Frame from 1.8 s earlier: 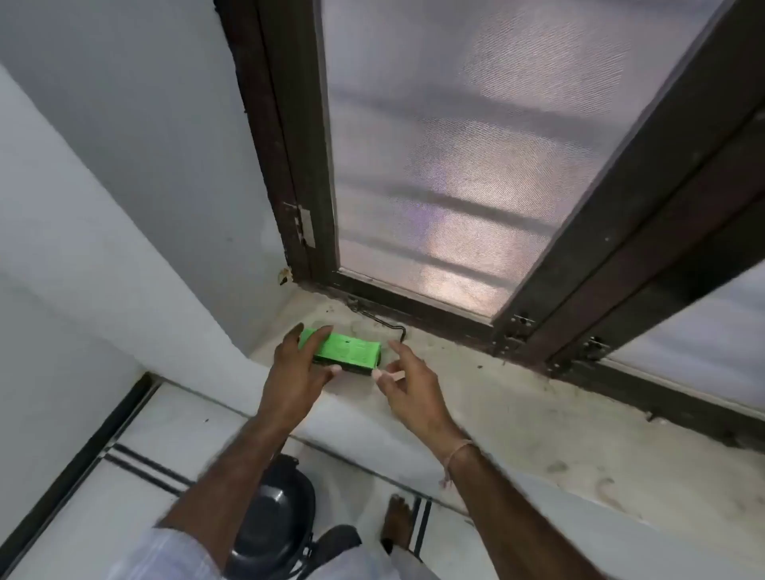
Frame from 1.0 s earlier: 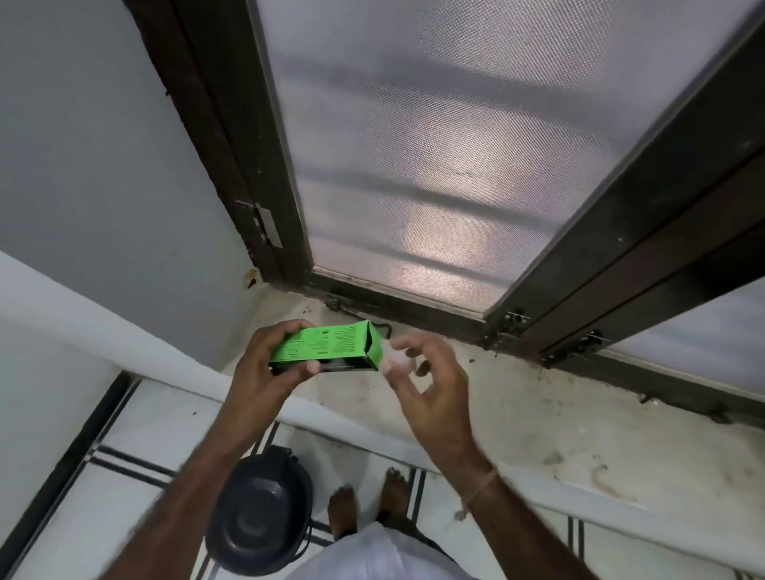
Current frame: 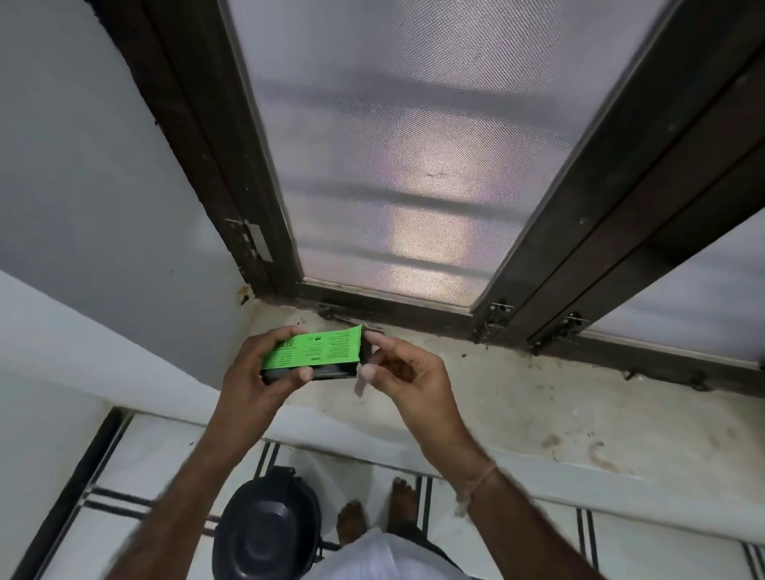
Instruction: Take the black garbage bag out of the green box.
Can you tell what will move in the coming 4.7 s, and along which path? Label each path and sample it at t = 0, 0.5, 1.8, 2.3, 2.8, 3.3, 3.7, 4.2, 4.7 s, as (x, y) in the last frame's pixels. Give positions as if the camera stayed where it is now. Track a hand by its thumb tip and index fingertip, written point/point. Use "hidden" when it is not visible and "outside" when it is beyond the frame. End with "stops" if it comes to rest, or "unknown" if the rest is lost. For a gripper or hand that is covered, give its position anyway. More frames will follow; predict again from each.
green and black cardboard box: (312, 355) (323, 342) (304, 353) stops
roll of black garbage bags: (366, 352) (382, 342) (388, 365) (364, 384) (361, 405) (345, 428) (337, 415) (337, 405) (332, 404)
black garbage bag: hidden hidden hidden hidden (396, 389) (388, 424) (379, 403) (375, 398) (368, 397)
left hand: (311, 373)/(304, 332) (319, 364)/(315, 318) (364, 353)/(371, 355) (351, 349)/(371, 351) (354, 358)/(380, 363) (337, 362)/(363, 365) (338, 363)/(363, 364) (320, 359)/(362, 362) (318, 356)/(355, 355)
right hand: (363, 371)/(366, 336) (362, 369)/(374, 326) (395, 366)/(395, 363) (384, 352)/(382, 368) (423, 341)/(406, 340) (391, 347)/(383, 360) (379, 364)/(380, 376) (379, 356)/(372, 367) (355, 358)/(359, 364)

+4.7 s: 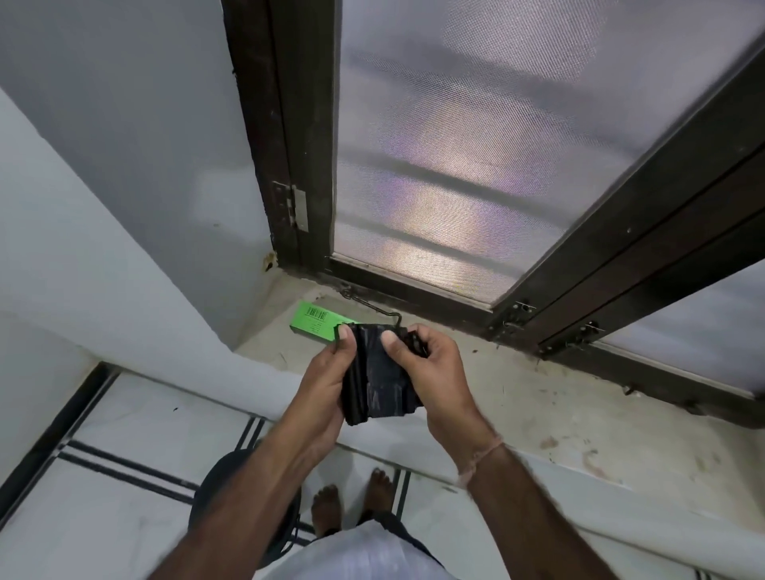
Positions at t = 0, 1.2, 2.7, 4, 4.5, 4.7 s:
green and black cardboard box: (322, 322) (322, 322) (322, 322) (322, 322) (322, 322) (343, 329)
roll of black garbage bags: (354, 377) (344, 378) (360, 383) (340, 373) (369, 355) (404, 341)
black garbage bag: (391, 374) (383, 370) (396, 376) (414, 390) (404, 421) (435, 409)
left hand: (349, 328)/(380, 333) (340, 328)/(373, 338) (353, 334)/(380, 339) (321, 336)/(335, 337) (337, 325)/(340, 320) (355, 332)/(333, 295)
right hand: (383, 335)/(386, 341) (376, 333)/(377, 346) (381, 334)/(377, 340) (422, 342)/(423, 346) (376, 360)/(377, 350) (429, 347)/(423, 339)

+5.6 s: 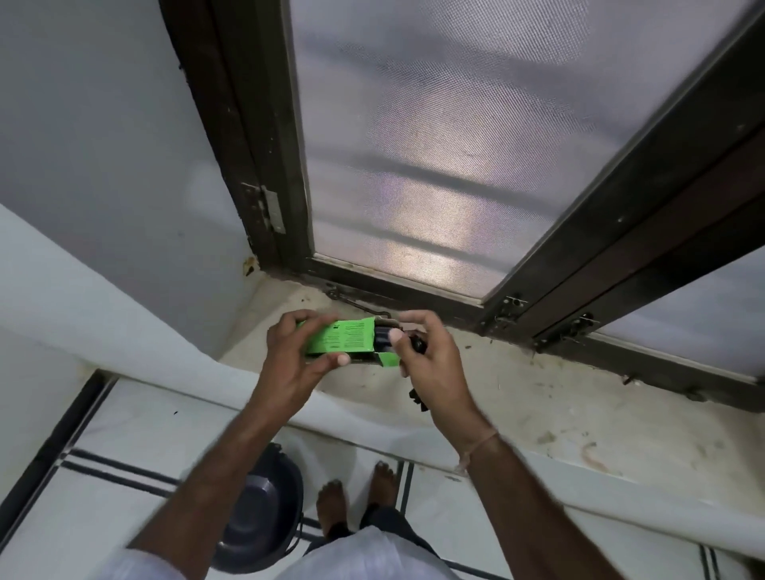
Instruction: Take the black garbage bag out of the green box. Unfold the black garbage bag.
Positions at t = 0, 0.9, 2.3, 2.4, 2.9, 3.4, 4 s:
green and black cardboard box: (341, 340) (334, 348) (348, 359) (347, 356) (333, 346) (324, 345) (324, 345)
black garbage bag: (418, 397) (433, 385) (415, 383) (409, 380) (399, 379) (332, 434) outside
left hand: (348, 356)/(341, 321) (344, 366)/(336, 326) (356, 375)/(350, 333) (357, 369)/(349, 330) (347, 359)/(334, 318) (325, 388)/(333, 402) outside
right hand: (394, 330)/(394, 321) (406, 341)/(418, 316) (391, 351)/(391, 343) (386, 353)/(391, 343) (377, 351)/(381, 345) (324, 368)/(296, 391) outside

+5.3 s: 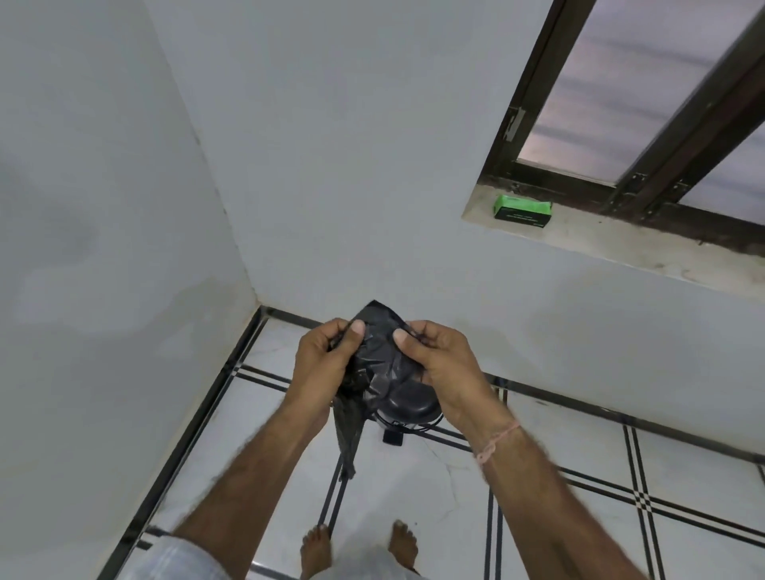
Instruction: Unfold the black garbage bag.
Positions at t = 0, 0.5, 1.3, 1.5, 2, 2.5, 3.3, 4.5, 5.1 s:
black garbage bag: (375, 365) (353, 380) (372, 394) (377, 395) (401, 408) (386, 382) (378, 393) (360, 410) (360, 327)
left hand: (363, 322)/(372, 334) (337, 320)/(343, 334) (316, 342)/(341, 354) (315, 349)/(338, 367) (390, 365)/(394, 382) (371, 354)/(390, 363) (321, 357)/(356, 375) (262, 352)/(288, 358) (232, 278)/(278, 288)
right hand: (393, 337)/(392, 336) (374, 354)/(366, 355) (434, 347)/(424, 358) (440, 332)/(425, 347) (422, 315)/(417, 327) (405, 355)/(394, 364) (429, 364)/(417, 365) (437, 370)/(412, 391) (447, 320)/(440, 311)

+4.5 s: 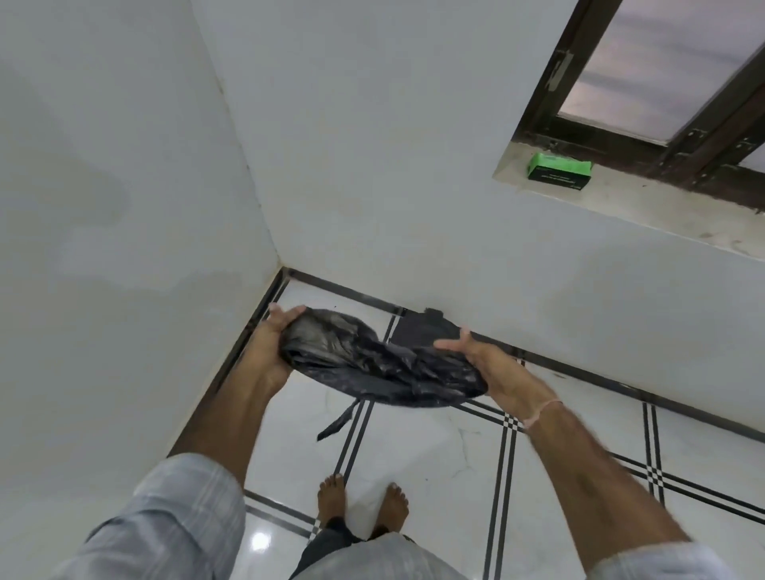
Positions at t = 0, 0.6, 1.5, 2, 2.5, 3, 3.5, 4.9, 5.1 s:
black garbage bag: (380, 364) (383, 282) (389, 330) (395, 203) (378, 368) (374, 400) (379, 307) (433, 299) (431, 310)
left hand: (286, 303)/(311, 310) (257, 227)/(302, 241) (303, 304)/(325, 327) (323, 159)/(348, 173) (298, 298)/(314, 308) (313, 345)/(323, 360) (290, 246)/(312, 245) (389, 278)/(402, 280) (388, 290)/(399, 292)
right hand: (460, 329)/(433, 349) (473, 280)/(466, 270) (486, 292)/(476, 286) (464, 134)/(469, 122) (475, 266)/(433, 291) (460, 333)/(425, 369) (520, 259)/(469, 273) (492, 275)/(471, 283) (494, 295)/(471, 299)

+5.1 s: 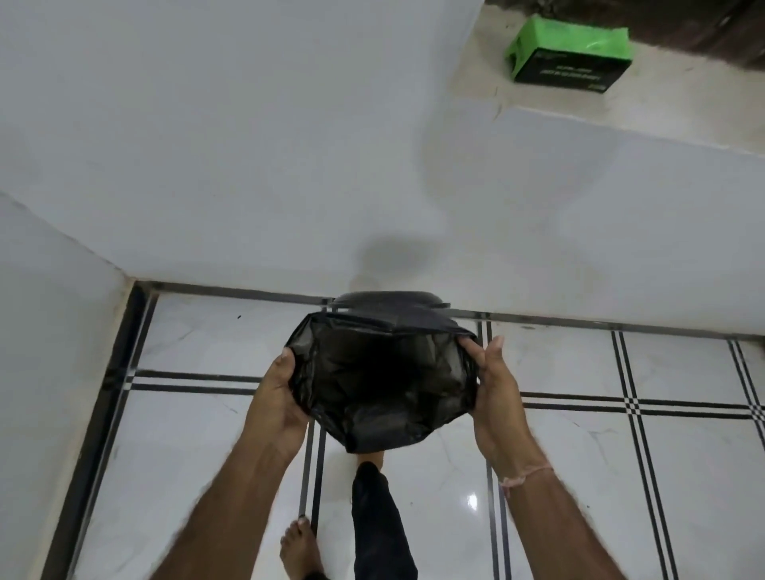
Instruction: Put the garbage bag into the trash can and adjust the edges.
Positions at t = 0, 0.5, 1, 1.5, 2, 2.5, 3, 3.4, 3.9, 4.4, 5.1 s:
black garbage bag: (382, 378) (388, 371) (372, 366) (375, 368) (377, 370) (375, 362) (376, 351) (379, 347) (380, 355) (377, 363) (376, 364)
left hand: (295, 351)/(318, 346) (321, 333)/(340, 332) (333, 343)/(343, 346) (339, 345)/(342, 358) (368, 345)/(361, 328) (352, 319)/(348, 332) (349, 311)/(341, 323) (327, 336)/(332, 346) (328, 365)/(329, 371) (329, 377)/(335, 386) (333, 397)/(335, 398)
right hand: (494, 335)/(448, 335) (489, 325)/(448, 322) (412, 337)/(391, 345) (407, 344)/(396, 348) (420, 348)/(411, 345) (419, 325)/(411, 326) (424, 311)/(411, 327) (440, 347)/(423, 360) (429, 383)/(428, 382) (396, 400)/(392, 405) (385, 414)/(381, 420)

